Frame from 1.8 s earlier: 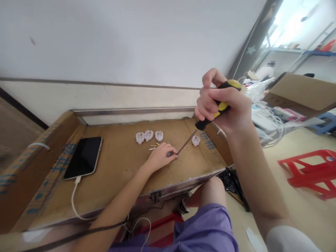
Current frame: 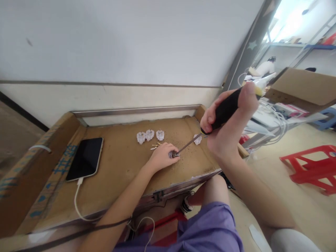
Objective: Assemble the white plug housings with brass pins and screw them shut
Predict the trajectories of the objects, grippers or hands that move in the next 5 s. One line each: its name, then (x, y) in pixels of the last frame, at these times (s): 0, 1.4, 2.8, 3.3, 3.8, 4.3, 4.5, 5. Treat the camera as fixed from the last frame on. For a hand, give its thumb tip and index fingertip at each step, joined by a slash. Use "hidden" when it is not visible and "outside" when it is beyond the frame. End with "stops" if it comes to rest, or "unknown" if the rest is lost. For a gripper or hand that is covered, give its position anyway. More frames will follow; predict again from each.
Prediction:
black and yellow screwdriver: (209, 128) (198, 121) (194, 119) (193, 122) (188, 121) (193, 121) (190, 119) (188, 118)
right hand: (244, 78)/(223, 108) (206, 85)/(211, 87) (198, 67)/(199, 75) (190, 66)/(214, 86) (188, 75)/(187, 72) (184, 68)/(206, 83) (178, 69)/(202, 86) (182, 64)/(187, 82)

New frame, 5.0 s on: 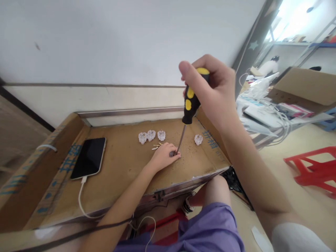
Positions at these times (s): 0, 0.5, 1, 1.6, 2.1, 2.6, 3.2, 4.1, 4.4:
black and yellow screwdriver: (187, 118) (189, 119) (188, 116) (226, 122) (217, 142) (217, 142) (219, 143) (206, 151) (201, 160)
left hand: (180, 156)/(178, 157) (180, 156)/(178, 156) (180, 156)/(178, 157) (180, 155)/(179, 156) (178, 147)/(177, 148) (178, 156)/(178, 156) (180, 156)/(178, 156) (152, 149)/(151, 149) (155, 151)/(154, 151)
right hand: (181, 66)/(187, 83) (192, 68)/(186, 70) (187, 69)/(187, 68) (272, 83)/(251, 104) (255, 139)/(241, 135) unknown

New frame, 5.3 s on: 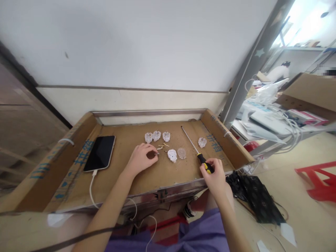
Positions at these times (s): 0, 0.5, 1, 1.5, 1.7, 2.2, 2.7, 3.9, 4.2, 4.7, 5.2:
black and yellow screwdriver: (201, 158) (201, 158) (202, 157) (202, 157) (202, 156) (202, 157) (202, 156) (229, 132) (223, 133) (222, 131) (221, 129)
brass pin: (159, 149) (159, 148) (167, 143) (180, 149) hidden hidden hidden hidden hidden hidden hidden
left hand: (156, 155)/(157, 155) (156, 149)/(156, 148) (168, 143)/(167, 145) (181, 151)/(182, 149) (183, 153)/(184, 153) (184, 155)/(185, 154) (185, 154)/(185, 156) (181, 155)/(182, 156) stops
right hand: (204, 164)/(207, 164) (204, 164)/(207, 164) (205, 164)/(207, 164) (205, 164)/(207, 164) (205, 164)/(207, 163) (205, 164)/(207, 164) (205, 164)/(207, 163) (246, 103)/(250, 114) (246, 101)/(251, 112) (238, 101)/(244, 112) (241, 93)/(240, 104)

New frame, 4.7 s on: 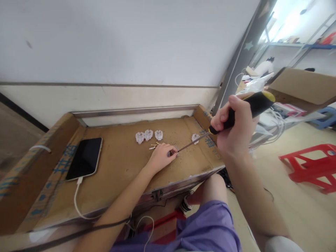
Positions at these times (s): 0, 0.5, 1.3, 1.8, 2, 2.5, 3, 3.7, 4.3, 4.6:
black and yellow screwdriver: (215, 129) (213, 126) (197, 117) (196, 117) (194, 120) (192, 121) (194, 117) (188, 123) (202, 119) (196, 120)
right hand: (230, 96)/(236, 107) (233, 87)/(232, 99) (194, 88)/(196, 83) (203, 77)/(212, 81) (189, 100)/(195, 94) (182, 104)/(197, 95) (183, 86)/(198, 95) (180, 76)/(194, 96) (226, 64)/(227, 83) (209, 72)/(212, 90)

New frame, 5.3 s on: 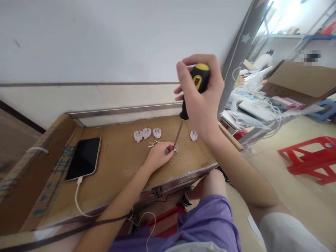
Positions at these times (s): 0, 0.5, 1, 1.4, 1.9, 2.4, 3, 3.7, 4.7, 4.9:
black and yellow screwdriver: (185, 114) (180, 113) (180, 110) (179, 112) (180, 116) (183, 114) (182, 119) (176, 115) (206, 123) (242, 135)
clear plug cover: (175, 149) (175, 149) (175, 149) (175, 149) (175, 149) (175, 149) (175, 149) (175, 149) (172, 144) (172, 143)
right hand: (183, 65)/(188, 70) (162, 73)/(172, 76) (160, 71)/(168, 72) (160, 79)/(174, 80) (160, 77)/(172, 79) (177, 53)/(188, 78) (180, 61)/(187, 84) (161, 68)/(169, 86) (222, 87)/(222, 104) (330, 120)/(295, 127)

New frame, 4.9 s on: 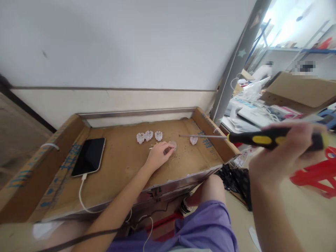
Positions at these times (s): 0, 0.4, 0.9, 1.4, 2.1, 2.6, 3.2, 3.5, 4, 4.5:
black and yellow screwdriver: (235, 138) (192, 161) (190, 157) (192, 151) stops
white plug base: (166, 152) (162, 156) (162, 156) (162, 156) (162, 156) (161, 157) (159, 151) (159, 151) (161, 146) (159, 143)
clear plug cover: (172, 146) (157, 142) (148, 156) (148, 156) (148, 156) (148, 157) (152, 156) (153, 155) hidden hidden
left hand: (172, 149)/(173, 150) (157, 143)/(159, 141) (151, 153)/(150, 152) (143, 147)/(147, 144) (123, 151)/(124, 154) (149, 153)/(148, 153) (152, 152)/(155, 151) (150, 149)/(152, 148) (153, 150)/(154, 149) (145, 139)/(147, 136)
right hand: (303, 126)/(278, 132) (196, 170)/(198, 169) (193, 167)/(192, 166) (195, 158)/(192, 155) (191, 157)/(192, 152) (164, 160)/(163, 153) (157, 153)/(156, 147) (157, 151)/(158, 149) (154, 144)/(157, 144) (158, 137)/(157, 136)

